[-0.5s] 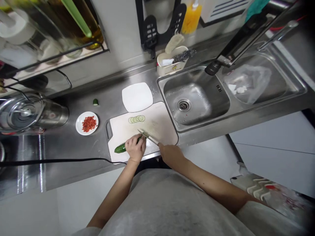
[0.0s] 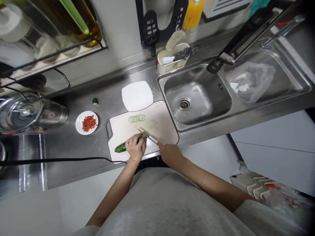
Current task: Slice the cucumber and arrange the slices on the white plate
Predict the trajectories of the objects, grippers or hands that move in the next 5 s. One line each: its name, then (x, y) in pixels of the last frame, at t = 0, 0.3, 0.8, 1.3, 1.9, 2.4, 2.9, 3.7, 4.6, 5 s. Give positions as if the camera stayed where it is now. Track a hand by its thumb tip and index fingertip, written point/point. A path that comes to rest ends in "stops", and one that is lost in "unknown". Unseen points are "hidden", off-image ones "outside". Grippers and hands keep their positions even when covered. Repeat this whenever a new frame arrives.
kitchen knife with black handle: (151, 138) (151, 137) (150, 137) (151, 134) (150, 135) (150, 134) (149, 133) (159, 130) (165, 133) (170, 131)
long green cucumber: (128, 145) (128, 145) (128, 144) (128, 143) (128, 144) (128, 144) (128, 144) (127, 137) stops
thin cucumber slice: hidden hidden hidden hidden hidden hidden hidden (153, 124) (154, 123) (144, 116)
left hand: (144, 139)/(145, 137) (144, 139)/(145, 137) (144, 139)/(145, 137) (144, 139)/(146, 136) (144, 139)/(146, 136) (144, 139)/(146, 136) (144, 138)/(145, 136) (139, 133)/(138, 129) (149, 123)/(151, 123) (140, 116)/(142, 116)
right hand: (163, 149)/(161, 148) (163, 149)/(161, 146) (162, 146)/(160, 145) (161, 145)/(159, 144) (160, 144)/(158, 143) (159, 143)/(158, 142) (157, 142)/(157, 141) (166, 139)/(164, 130) (174, 143)/(170, 134) (180, 143)/(178, 134)

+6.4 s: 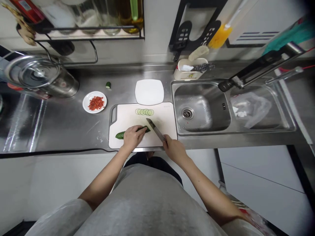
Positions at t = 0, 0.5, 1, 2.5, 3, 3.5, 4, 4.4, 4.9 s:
kitchen knife with black handle: (158, 132) (154, 133) (154, 133) (152, 132) (151, 130) (150, 129) (151, 129) (151, 129) (158, 128)
right hand: (165, 141)/(164, 138) (161, 142)/(161, 142) (161, 142)/(161, 142) (161, 144)/(159, 143) (161, 142)/(158, 142) (160, 141)/(157, 140) (159, 141)/(158, 140) (158, 140)/(157, 139) (164, 137)/(163, 134)

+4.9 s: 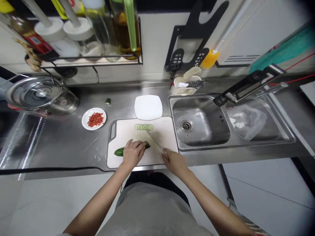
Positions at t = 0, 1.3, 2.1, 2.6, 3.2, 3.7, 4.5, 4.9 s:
kitchen knife with black handle: (157, 144) (172, 151) (172, 151) (174, 150) (168, 145) (161, 149) (154, 152) (154, 151)
thin cucumber slice: hidden (164, 147) (166, 148) (152, 129) stops
left hand: (143, 148)/(146, 144) (164, 144)/(164, 141) (165, 146)/(166, 146) (151, 126)/(151, 126) (142, 143)/(144, 140) (142, 151)/(145, 146) stops
right hand: (164, 155)/(163, 151) (176, 161)/(175, 151) (178, 160)/(176, 150) (183, 162)/(182, 154) (175, 155)/(175, 153) (168, 159)/(168, 157) (161, 163)/(161, 161) (161, 165)/(161, 162)

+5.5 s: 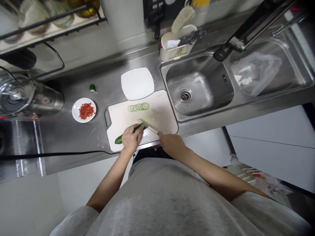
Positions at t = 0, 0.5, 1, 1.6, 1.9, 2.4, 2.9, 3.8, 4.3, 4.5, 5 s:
kitchen knife with black handle: (152, 129) (150, 129) (150, 129) (150, 128) (149, 126) (148, 126) (149, 125) (150, 126) (152, 125) (153, 125) (154, 122)
long green cucumber: (129, 134) (129, 135) (129, 135) (129, 135) (129, 135) (129, 135) (129, 135) (131, 134) (130, 133) (123, 134) (105, 120)
left hand: (142, 131)/(143, 126) (142, 131)/(143, 127) (142, 132)/(143, 128) (142, 132)/(144, 127) (142, 132)/(144, 127) (142, 132)/(144, 126) (142, 132)/(145, 126) (142, 131)/(141, 126) (134, 134)/(136, 124) (127, 134)/(124, 123) (109, 117)/(103, 110)
right hand: (163, 139)/(161, 137) (163, 141)/(160, 139) (162, 140)/(160, 139) (160, 138)/(157, 137) (160, 137)/(156, 136) (160, 136)/(156, 135) (159, 135)/(156, 134) (158, 133)/(157, 132) (158, 131)/(157, 131) stops

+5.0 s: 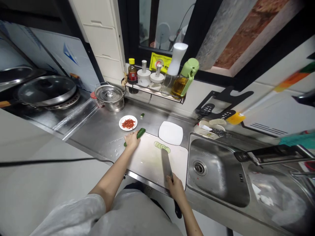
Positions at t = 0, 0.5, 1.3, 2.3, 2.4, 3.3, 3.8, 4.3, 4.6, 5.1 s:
kitchen knife with black handle: (167, 167) (169, 169) (166, 170) (166, 171) (165, 169) (152, 164) stops
thin cucumber slice: hidden hidden (162, 161) (146, 155) stops
left hand: (139, 138)/(138, 131) (140, 139)/(137, 130) (157, 156)/(159, 150) (143, 154)/(145, 153) stops
right hand: (168, 175)/(166, 177) (171, 178)/(169, 179) (168, 179)/(171, 169) (173, 183)/(172, 180) (172, 182)/(172, 180) (158, 173)/(158, 175) (158, 173)/(158, 174) (158, 173)/(158, 173) (159, 174)/(158, 173) (162, 179)/(160, 177)

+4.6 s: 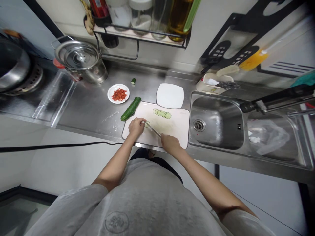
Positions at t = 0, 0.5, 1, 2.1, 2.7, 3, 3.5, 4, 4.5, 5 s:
kitchen knife with black handle: (156, 131) (157, 133) (166, 141) (186, 139) (171, 137) (162, 136) (160, 136) stops
thin cucumber slice: (168, 115) (168, 115) (168, 115) (170, 116) (153, 127) stops
thin cucumber slice: (147, 124) (147, 124) (149, 125) (141, 128) hidden hidden hidden hidden hidden hidden
left hand: (143, 123)/(146, 121) (142, 123)/(144, 121) (144, 126)/(145, 124) (168, 116)/(170, 115) (150, 125)/(152, 124) stops
right hand: (163, 139)/(162, 139) (168, 143)/(164, 141) (173, 149)/(172, 150) (192, 150)/(191, 151) (178, 148)/(177, 145) (170, 146)/(168, 145) (168, 144)/(166, 143) (168, 144)/(165, 141) (168, 144)/(165, 140) (165, 148)/(164, 143)

